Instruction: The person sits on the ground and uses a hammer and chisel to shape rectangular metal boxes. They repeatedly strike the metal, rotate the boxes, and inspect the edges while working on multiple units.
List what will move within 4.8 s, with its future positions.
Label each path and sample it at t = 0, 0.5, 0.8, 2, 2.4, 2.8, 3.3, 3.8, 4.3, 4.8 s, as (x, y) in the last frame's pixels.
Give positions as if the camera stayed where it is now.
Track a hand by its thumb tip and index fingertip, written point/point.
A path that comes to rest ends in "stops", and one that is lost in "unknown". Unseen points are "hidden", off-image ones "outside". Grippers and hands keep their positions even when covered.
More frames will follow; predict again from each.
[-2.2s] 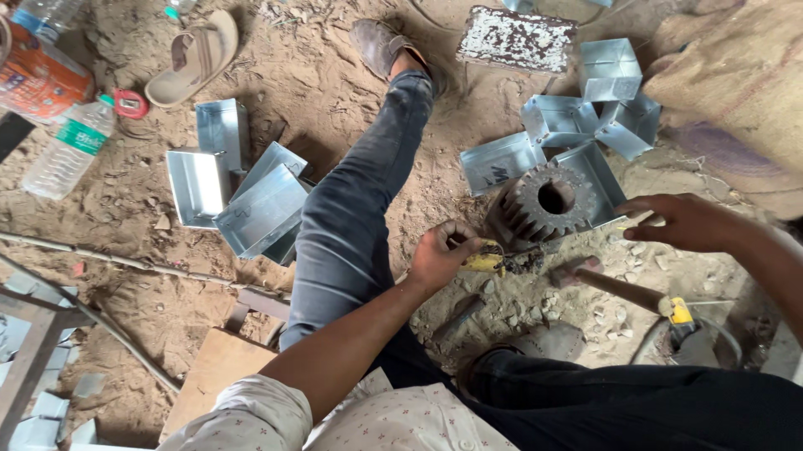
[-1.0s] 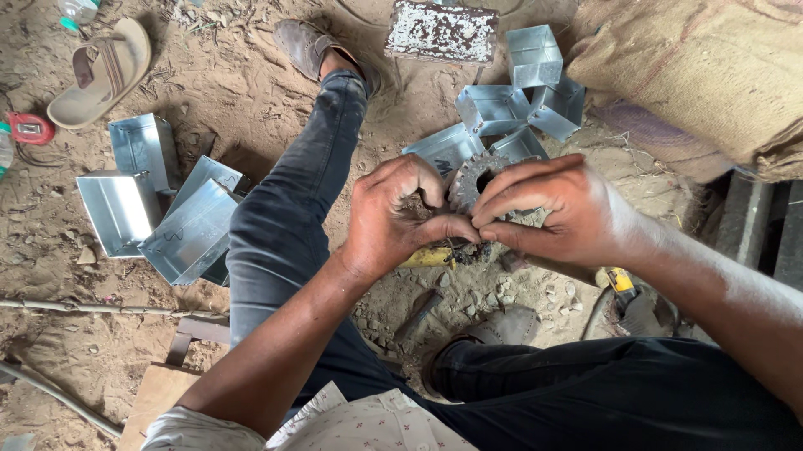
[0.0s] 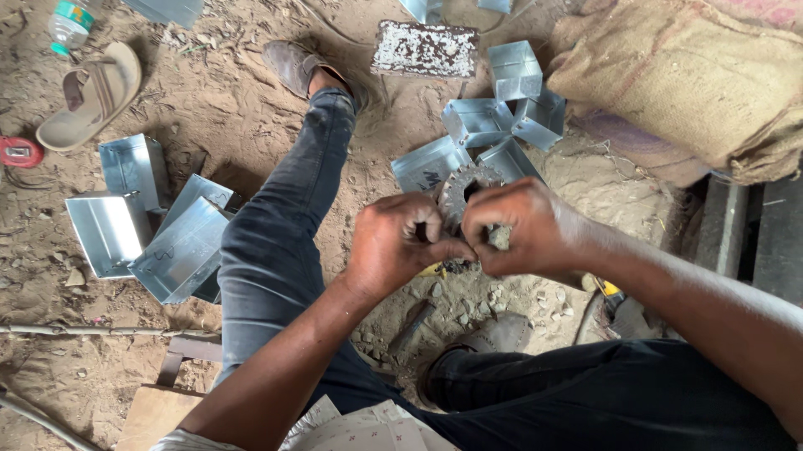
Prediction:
rectangular sheet metal box: (179, 251) (179, 251) (179, 251) (179, 251) (179, 251) (179, 251) (179, 251) (179, 251) (187, 241) (132, 230)
left hand: (469, 255)/(430, 235) (470, 249)/(414, 239) (468, 249)/(415, 240) (437, 226)/(435, 222) (421, 244)/(418, 245) (422, 244)/(414, 248) (409, 233)/(415, 244) (267, 208)/(268, 219) (212, 269)/(207, 260) (109, 241)/(114, 233)
right hand: (485, 247)/(488, 247) (486, 229)/(488, 228) (481, 246)/(474, 232) (504, 179)/(502, 190) (497, 197)/(496, 196) (499, 196)/(497, 194) (499, 201)/(496, 198) (528, 191)/(522, 187) (511, 199)/(505, 195) (521, 188)/(514, 185)

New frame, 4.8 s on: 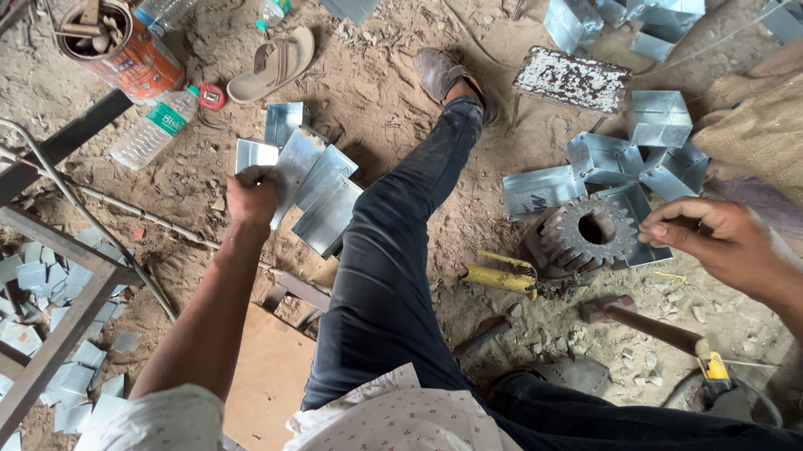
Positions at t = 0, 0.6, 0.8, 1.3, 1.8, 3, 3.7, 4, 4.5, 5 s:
rectangular sheet metal box: (289, 173) (543, 238) (589, 247) (609, 231) (612, 228) (611, 230) (607, 232) (610, 231) (614, 231) (615, 227)
wooden-handled hammer: (642, 323) (642, 323) (642, 323) (650, 338) (630, 337) (676, 309) (700, 310) (691, 307) (686, 298) (688, 293)
left hand: (272, 175)/(276, 171) (533, 210)/(537, 204) (593, 225)/(591, 221) (641, 211)/(616, 213) (646, 206)/(613, 217) stops
right hand: (656, 231)/(647, 227) (701, 248)/(704, 239) (734, 262)/(737, 256) (661, 359)/(655, 327) (637, 355)/(649, 361) (674, 318)/(657, 342) (691, 311)/(668, 328) (689, 311)/(664, 334) (683, 301)/(662, 325) (689, 296)/(661, 318)

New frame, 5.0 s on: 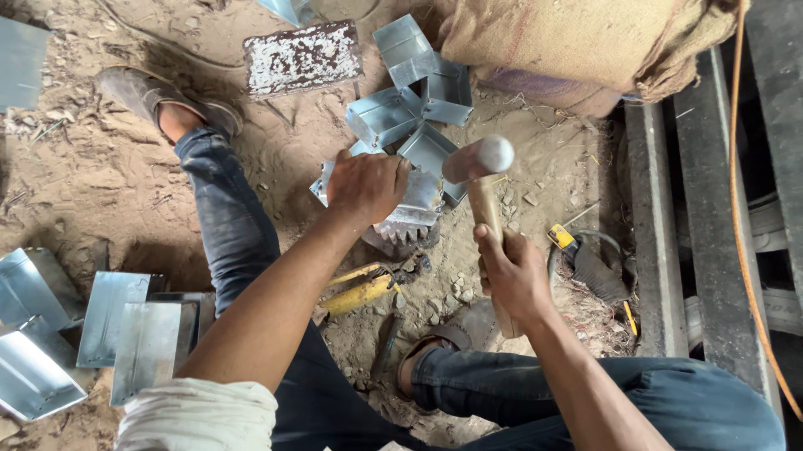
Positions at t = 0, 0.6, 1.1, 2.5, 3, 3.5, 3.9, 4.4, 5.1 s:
rectangular sheet metal box: (401, 195) (397, 192) (414, 146) (405, 170) stops
wooden-handled hammer: (487, 213) (489, 213) (552, 221) (486, 246) (480, 241) (456, 241) (449, 240) (452, 245) (469, 239)
left hand: (405, 164)/(395, 181) (407, 163)/(395, 173) (420, 187)/(405, 164) (432, 218)/(423, 203) stops
right hand: (482, 227)/(478, 255) (485, 225)/(480, 255) (520, 223)/(525, 232) (484, 245)/(481, 269) (479, 243)/(477, 274) (458, 254)/(469, 284) (451, 253)/(458, 283) (462, 252)/(458, 285) (483, 236)/(465, 270)

